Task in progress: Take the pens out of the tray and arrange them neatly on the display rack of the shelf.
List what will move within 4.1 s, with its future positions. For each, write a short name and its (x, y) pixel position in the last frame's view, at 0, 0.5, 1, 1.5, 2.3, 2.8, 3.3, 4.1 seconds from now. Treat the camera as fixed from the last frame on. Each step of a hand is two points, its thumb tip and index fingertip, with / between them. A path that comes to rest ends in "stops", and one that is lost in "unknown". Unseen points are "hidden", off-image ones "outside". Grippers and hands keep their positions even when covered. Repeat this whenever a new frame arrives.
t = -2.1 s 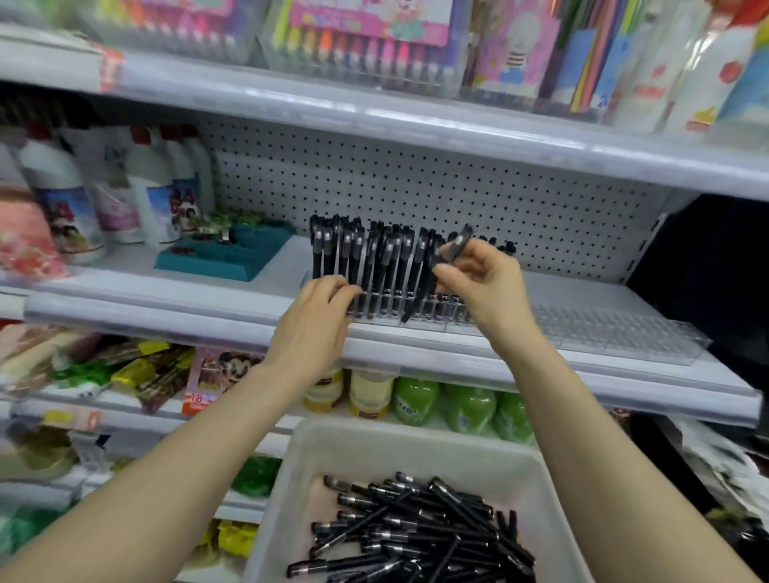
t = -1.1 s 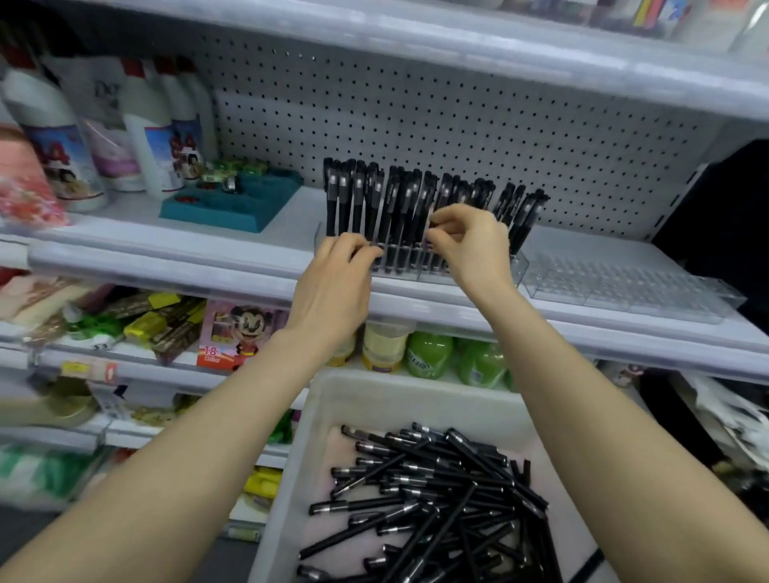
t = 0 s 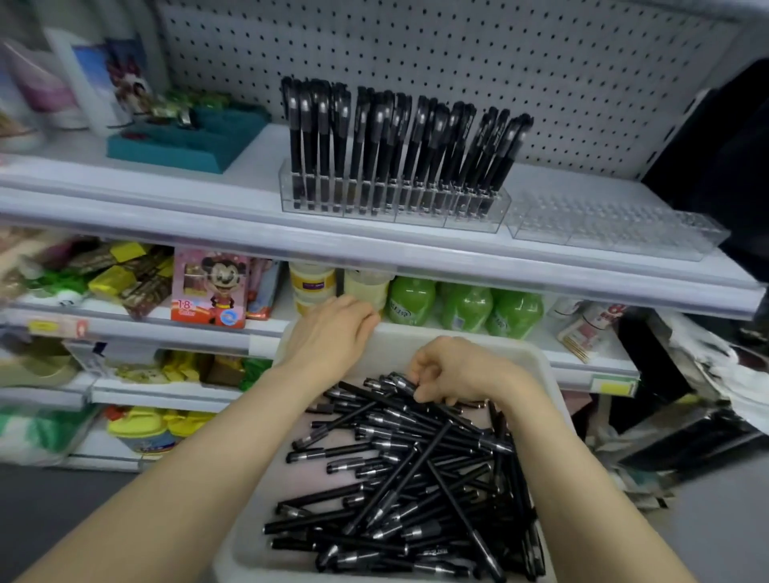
black gel pen: hidden (452, 151) (409, 157) hidden hidden hidden hidden hidden
black gel pen: hidden hidden hidden hidden hidden (448, 388) (427, 306) (427, 133)
left hand: (374, 315)/(374, 320) (363, 207)/(368, 163) (359, 214)/(366, 175) (357, 217)/(369, 177) (369, 337)/(366, 317) (418, 331)/(419, 324) (381, 291)/(385, 289) (344, 227)/(349, 182)
right hand: (418, 398)/(412, 384) (457, 131)/(463, 131) (403, 131)/(408, 133) (406, 155)/(411, 147) (421, 425)/(419, 408) (418, 356)/(422, 350) (451, 320)/(452, 318) (432, 110)/(433, 114)

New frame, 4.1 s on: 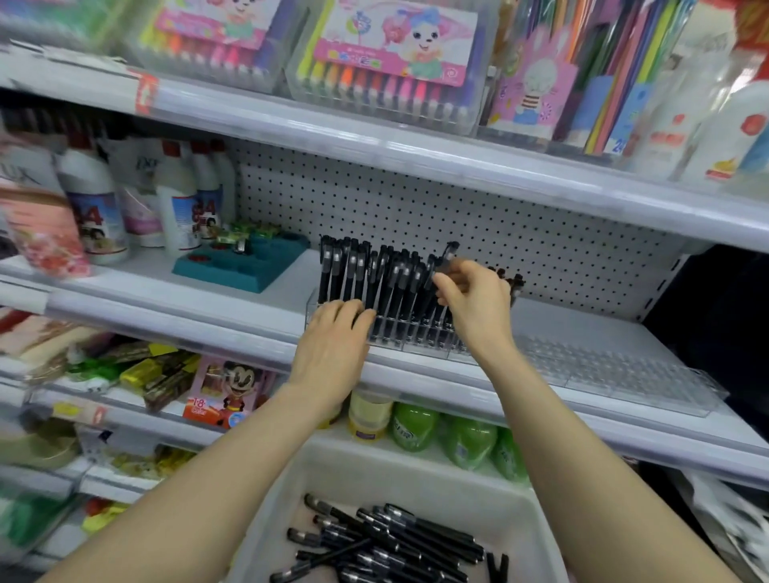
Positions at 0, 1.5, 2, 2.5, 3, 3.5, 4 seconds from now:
black gel pen: hidden hidden (460, 378) (452, 280) (444, 277) (436, 307) hidden
left hand: (356, 352)/(365, 314) (372, 465)/(377, 440) (381, 373)/(395, 338) (382, 345)/(387, 313) (381, 343)/(387, 312) (381, 345)/(389, 312) (375, 378)/(383, 344)
right hand: (437, 271)/(438, 272) (412, 545)/(413, 534) (462, 359)/(464, 360) (459, 268)/(457, 266) (451, 265)/(448, 264) (436, 295)/(435, 296) (448, 323)/(445, 316)

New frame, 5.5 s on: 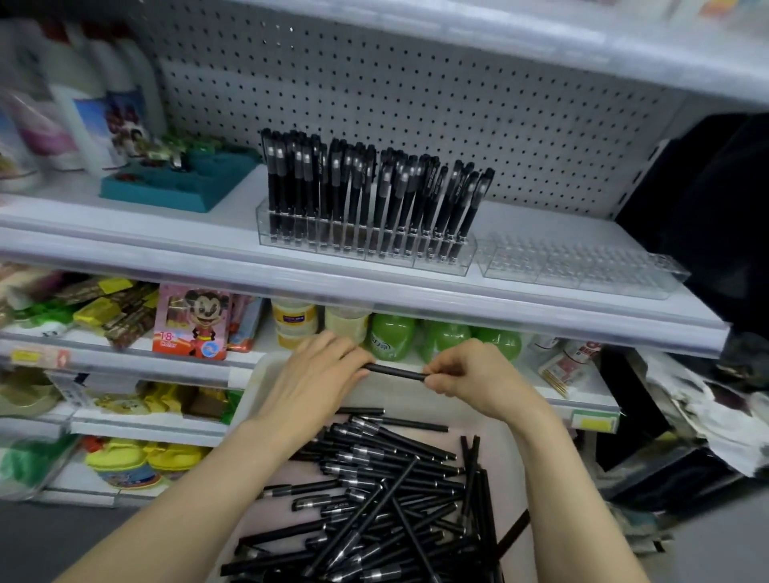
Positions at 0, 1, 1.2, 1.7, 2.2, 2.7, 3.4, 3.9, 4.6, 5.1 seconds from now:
black gel pen: (402, 374) (419, 188) (412, 215) hidden hidden hidden hidden hidden hidden hidden
black gel pen: (351, 411) (351, 411) (351, 411) (351, 411) (351, 411) (351, 411) (381, 391) (408, 373) (433, 194) hidden
left hand: (369, 370)/(366, 364) (353, 258)/(349, 222) (352, 258)/(349, 223) (346, 295)/(351, 258) (347, 367)/(340, 360) (345, 366)/(341, 357) (347, 366)/(343, 356) (354, 349)/(360, 336) (351, 275)/(365, 228) (355, 273)/(367, 227)
right hand: (424, 382)/(421, 382) (414, 190)/(419, 190) (404, 212)/(408, 216) (414, 233)/(412, 228) (369, 406)/(362, 403) (345, 429)/(353, 418) (373, 445)/(371, 436) (404, 375)/(414, 378) (432, 185)/(432, 196) (420, 206)/(426, 209)

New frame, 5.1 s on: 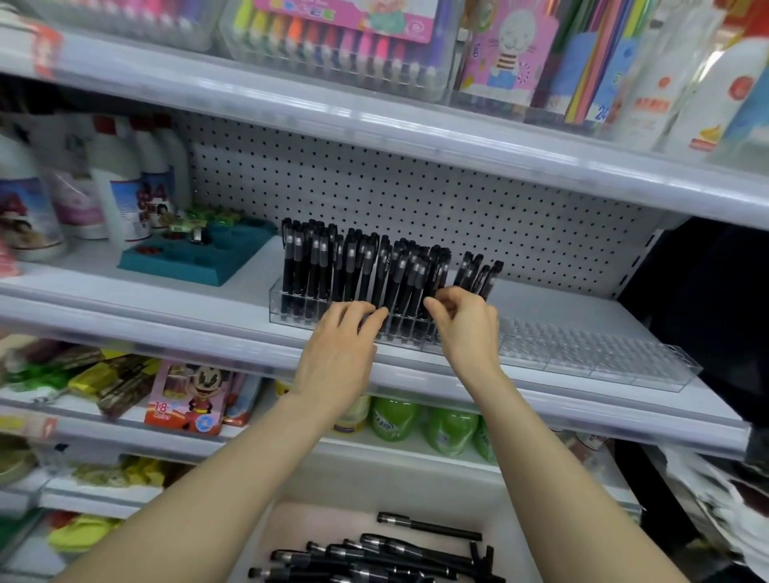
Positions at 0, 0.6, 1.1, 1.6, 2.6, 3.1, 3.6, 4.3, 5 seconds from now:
black gel pen: (429, 527) (429, 527) (429, 527) (405, 553) (485, 290) (460, 300) (454, 310) hidden hidden
black gel pen: hidden hidden hidden hidden (433, 553) (433, 553) (433, 553) (433, 553) (433, 514)
left hand: (363, 356)/(377, 310) (358, 464)/(360, 431) (358, 468)/(351, 449) (361, 469)/(353, 452) (373, 348)/(390, 309) (368, 357)/(387, 313) (371, 353)/(390, 308) (361, 458)/(351, 449) (368, 457)/(362, 436)
right hand: (431, 293)/(435, 295) (399, 456)/(400, 462) (433, 525)/(417, 510) (427, 527)/(408, 509) (480, 280)/(487, 280) (450, 286)/(457, 283) (441, 295)/(445, 296) (422, 516)/(411, 513) (402, 497)/(407, 485)

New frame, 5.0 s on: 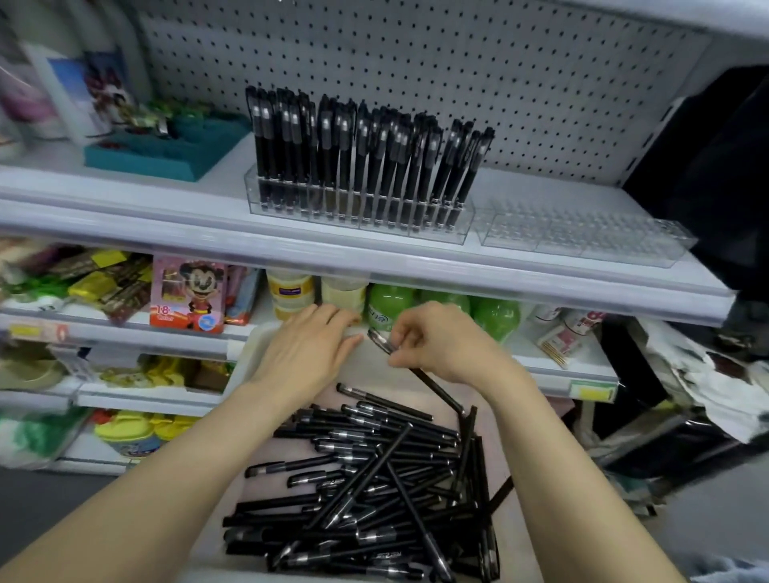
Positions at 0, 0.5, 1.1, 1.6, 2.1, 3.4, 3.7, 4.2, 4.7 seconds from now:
black gel pen: (417, 371) (476, 145) (451, 181) hidden hidden hidden hidden hidden hidden
black gel pen: (384, 403) (384, 403) (384, 403) (384, 403) (384, 403) (501, 154) (471, 149) (460, 183) hidden
left hand: (358, 333)/(352, 318) (375, 236)/(376, 190) (373, 239)/(371, 194) (359, 281)/(361, 254) (347, 334)/(340, 332) (378, 229)/(379, 194) (379, 229)/(379, 194) (377, 232)/(379, 194) (346, 315)/(353, 287)
right hand: (389, 362)/(394, 352) (481, 129)/(483, 140) (444, 162)/(449, 171) (456, 196)/(459, 183) (375, 389)/(375, 388) (505, 151)/(506, 156) (477, 145)/(480, 149) (461, 177)/(464, 182) (451, 229)/(450, 216)

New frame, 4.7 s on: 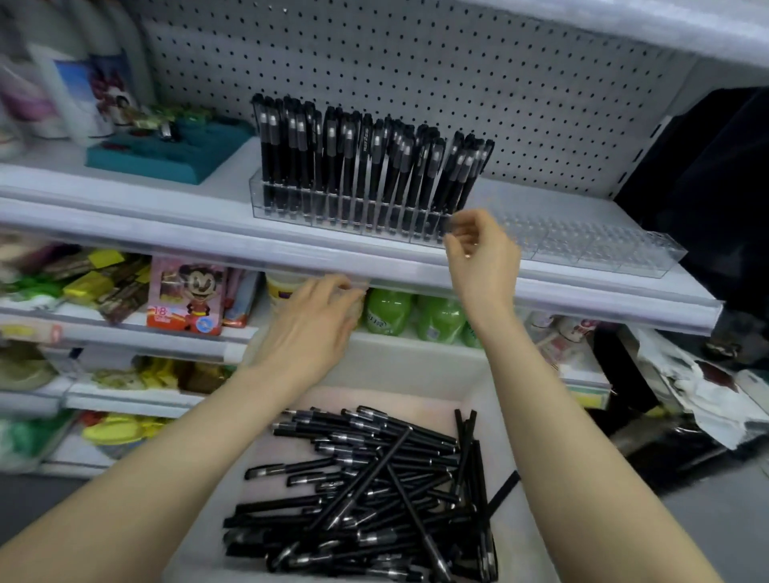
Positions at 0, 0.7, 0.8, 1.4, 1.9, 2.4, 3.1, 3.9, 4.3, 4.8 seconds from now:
black gel pen: (405, 426) (405, 426) (387, 418) (460, 262) (505, 150) (476, 176) hidden hidden hidden hidden
black gel pen: hidden hidden hidden (399, 409) (399, 409) (399, 409) (399, 409) (393, 403) (551, 235) (571, 144)
left hand: (348, 319)/(355, 292) (351, 346)/(349, 331) (351, 346)/(349, 330) (370, 286)/(374, 261) (382, 237)/(389, 202) (383, 239)/(390, 203) (359, 300)/(365, 270) (347, 327)/(348, 331) (413, 290)/(416, 285) (475, 256)/(491, 219)
right hand: (452, 237)/(451, 224) (383, 421)/(380, 408) (382, 421)/(381, 409) (451, 242)/(461, 243) (516, 134)/(522, 133) (475, 176)/(482, 182) (419, 270)/(415, 264) (385, 391)/(374, 382) (545, 229)/(539, 221) (562, 142)/(562, 142)

